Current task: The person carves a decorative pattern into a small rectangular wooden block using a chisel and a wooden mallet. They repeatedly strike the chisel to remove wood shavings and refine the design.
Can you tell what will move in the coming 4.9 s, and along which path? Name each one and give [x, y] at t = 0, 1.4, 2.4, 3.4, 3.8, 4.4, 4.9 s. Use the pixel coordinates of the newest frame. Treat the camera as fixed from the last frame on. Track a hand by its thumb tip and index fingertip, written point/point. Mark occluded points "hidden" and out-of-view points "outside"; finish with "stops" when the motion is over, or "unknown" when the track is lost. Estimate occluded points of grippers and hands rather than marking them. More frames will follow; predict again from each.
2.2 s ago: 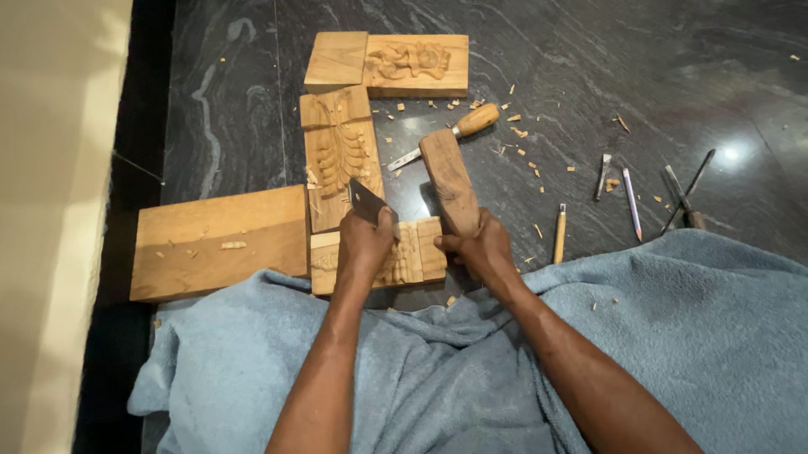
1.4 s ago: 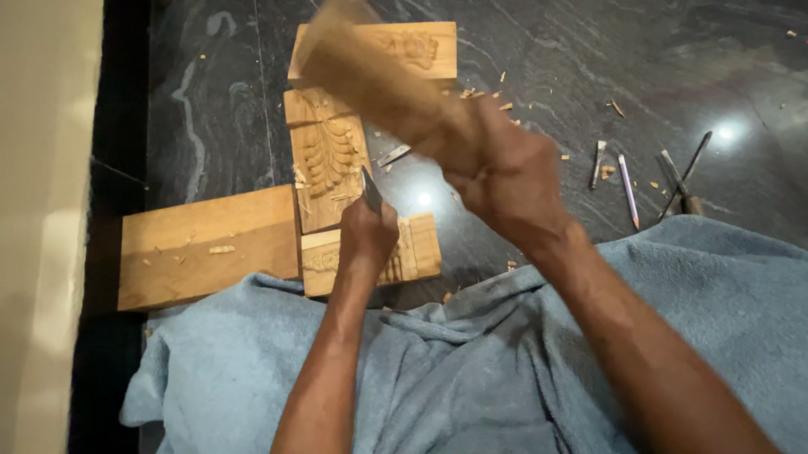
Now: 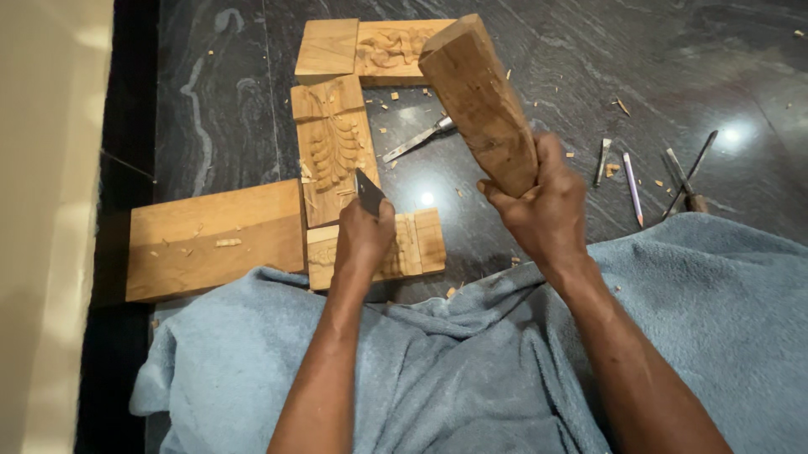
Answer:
wooden block mallet: [485, 111] [378, 77] [479, 75] [391, 155] [456, 142] [488, 99] [403, 130]
wide flat dark metal chisel blade: [372, 199] [379, 199] [365, 199] [383, 203] [357, 204] [372, 199] [386, 194]
right hand: [481, 184]/[520, 155] [443, 150]/[456, 99] [471, 145]/[520, 117] [463, 172]/[464, 149] [466, 206]/[491, 168] [486, 181]/[525, 148] [464, 187]/[471, 152]

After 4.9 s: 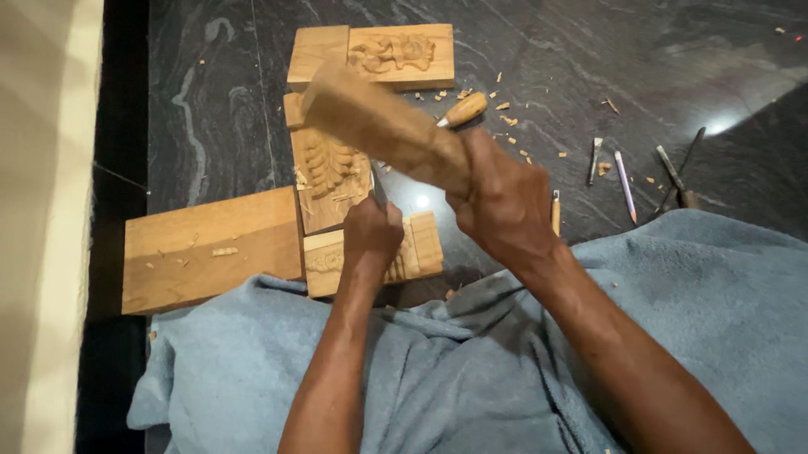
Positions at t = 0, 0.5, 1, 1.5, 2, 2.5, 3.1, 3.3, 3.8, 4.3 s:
wooden block mallet: [394, 135] [465, 106] [460, 99] [403, 162] [459, 156] [493, 174] [404, 184] [403, 189] [550, 149] [565, 141]
wide flat dark metal chisel blade: [380, 198] [367, 201] [374, 206] [378, 206] [337, 210] [370, 210] [390, 213] [393, 217] [319, 204] [426, 195]
left hand: [390, 202]/[383, 211] [382, 204]/[376, 208] [389, 210]/[384, 220] [392, 211]/[384, 222] [339, 196]/[350, 192] [385, 210]/[383, 215] [401, 216]/[396, 215] [401, 217]/[397, 210] [307, 157]/[327, 159] [439, 196]/[366, 166]
right hand: [457, 188]/[461, 154] [497, 168]/[522, 141] [491, 162]/[519, 135] [469, 191]/[471, 164] [454, 221]/[478, 194] [470, 220]/[484, 209] [466, 202]/[473, 182] [465, 222]/[463, 189] [534, 223]/[564, 181] [543, 213]/[569, 185]

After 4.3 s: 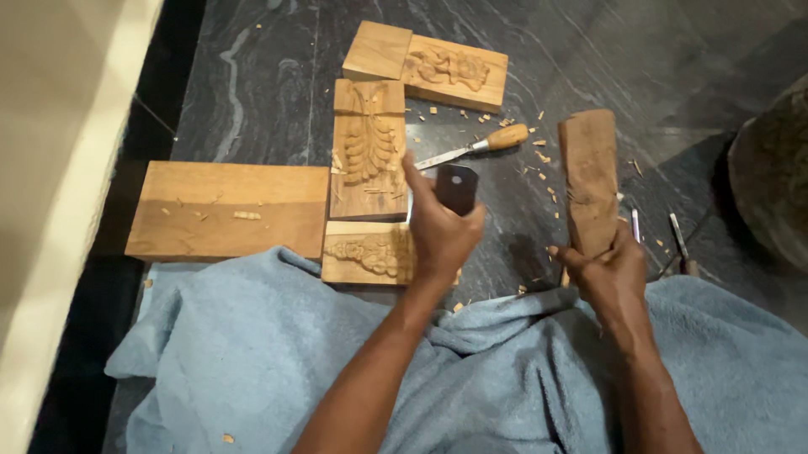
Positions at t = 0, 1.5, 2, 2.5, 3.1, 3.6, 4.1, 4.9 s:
wooden block mallet: [591, 187] [631, 167] [566, 190] [596, 175] [608, 170] [610, 166] [565, 173] [624, 171]
wide flat dark metal chisel blade: [454, 202] [464, 219] [460, 218] [447, 209] [476, 220] [461, 215] [463, 215] [470, 216]
left hand: [467, 206]/[406, 159] [495, 215]/[490, 183] [483, 208]/[480, 189] [529, 231]/[509, 192] [513, 215]/[502, 207] [490, 198]/[483, 177] [483, 205]/[476, 174] [505, 200]/[495, 178]
right hand: [555, 247]/[583, 228] [564, 227]/[604, 207] [547, 240]/[576, 215] [553, 233]/[589, 220] [557, 228]/[593, 213] [558, 229]/[595, 200] [539, 229]/[569, 211] [574, 231]/[614, 209]

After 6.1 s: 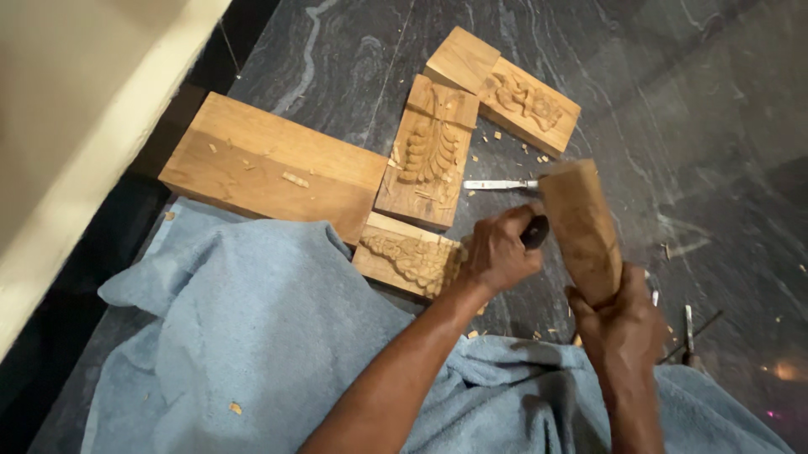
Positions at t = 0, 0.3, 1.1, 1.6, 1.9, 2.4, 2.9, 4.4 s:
wooden block mallet: [585, 237] [680, 251] [663, 253] [614, 255] [610, 254] [521, 246] [515, 246] [727, 340]
wide flat dark metal chisel blade: [508, 240] [531, 270] [512, 253] [510, 256] [463, 210] [426, 169] [417, 206] [517, 306]
left hand: [539, 232]/[539, 215] [562, 272]/[566, 251] [541, 250]/[543, 226] [539, 253]/[540, 225] [520, 242]/[518, 219] [426, 151]/[412, 127] [382, 185]/[415, 191] [554, 314]/[553, 278]
right hand: [576, 292]/[613, 276] [614, 293]/[661, 290] [596, 294]/[640, 299] [578, 296]/[621, 294] [566, 300]/[596, 295] [481, 275]/[492, 277] [481, 274]/[492, 276] [651, 354]/[663, 359]

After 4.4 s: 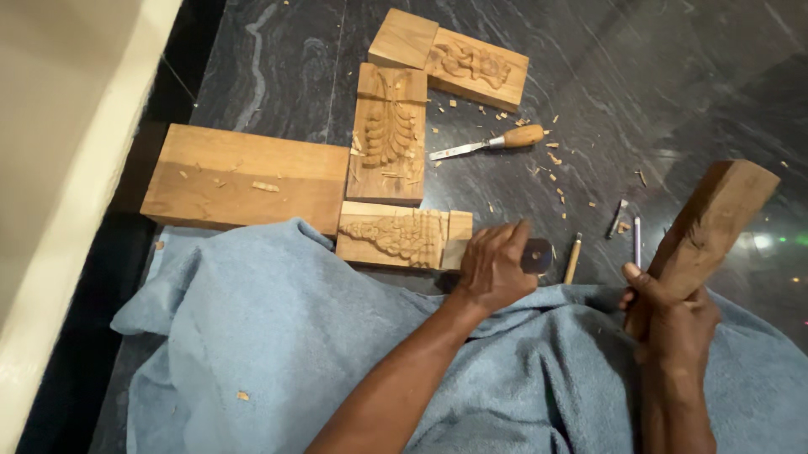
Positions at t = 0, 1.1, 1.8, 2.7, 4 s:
wooden block mallet: [701, 240] [674, 231] [654, 224] [655, 222] [669, 216]
left hand: [536, 254]/[529, 221] [525, 250]/[517, 218] [518, 250]/[514, 217] [520, 247]/[513, 215] [513, 250]/[506, 234]
right hand: [632, 269]/[647, 273] [606, 272]/[632, 269] [597, 274]/[636, 265] [594, 272]/[636, 265] [607, 281]/[661, 249]

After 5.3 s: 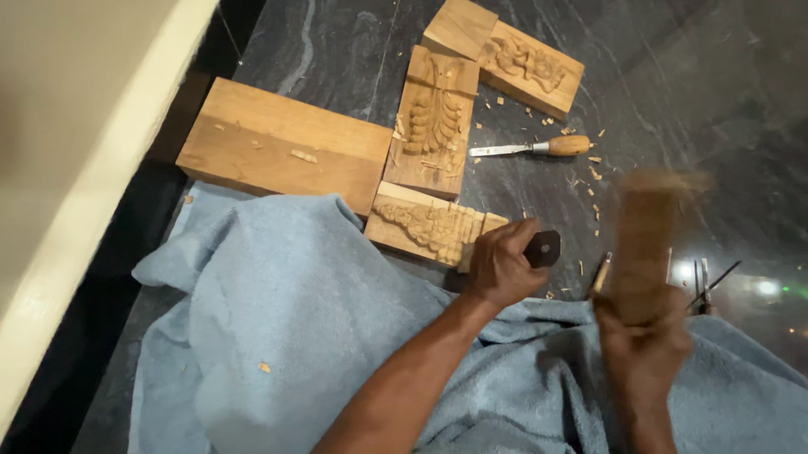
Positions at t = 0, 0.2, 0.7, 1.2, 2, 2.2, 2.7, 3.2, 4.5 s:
wooden block mallet: [646, 252] [629, 255] [581, 226] [514, 206] [510, 209] [510, 208] [512, 204] [510, 204] [609, 114]
wide flat dark metal chisel blade: [515, 253] [512, 255] [439, 197] [420, 192] [423, 208] [436, 211] [433, 221] [440, 220] [441, 221]
left hand: [539, 252]/[534, 236] [536, 252]/[534, 232] [455, 177]/[454, 185] [418, 151]/[414, 142] [432, 203]/[440, 192] [448, 214]/[446, 211] [449, 227]/[444, 231] [459, 225]/[451, 218] [462, 229]/[449, 238]
right hand: [603, 297]/[634, 294] [619, 294]/[646, 285] [539, 273]/[572, 268] [481, 241]/[499, 237] [480, 246]/[495, 240] [479, 245]/[493, 244] [482, 243]/[494, 244] [482, 242]/[497, 238] [584, 188]/[654, 172]

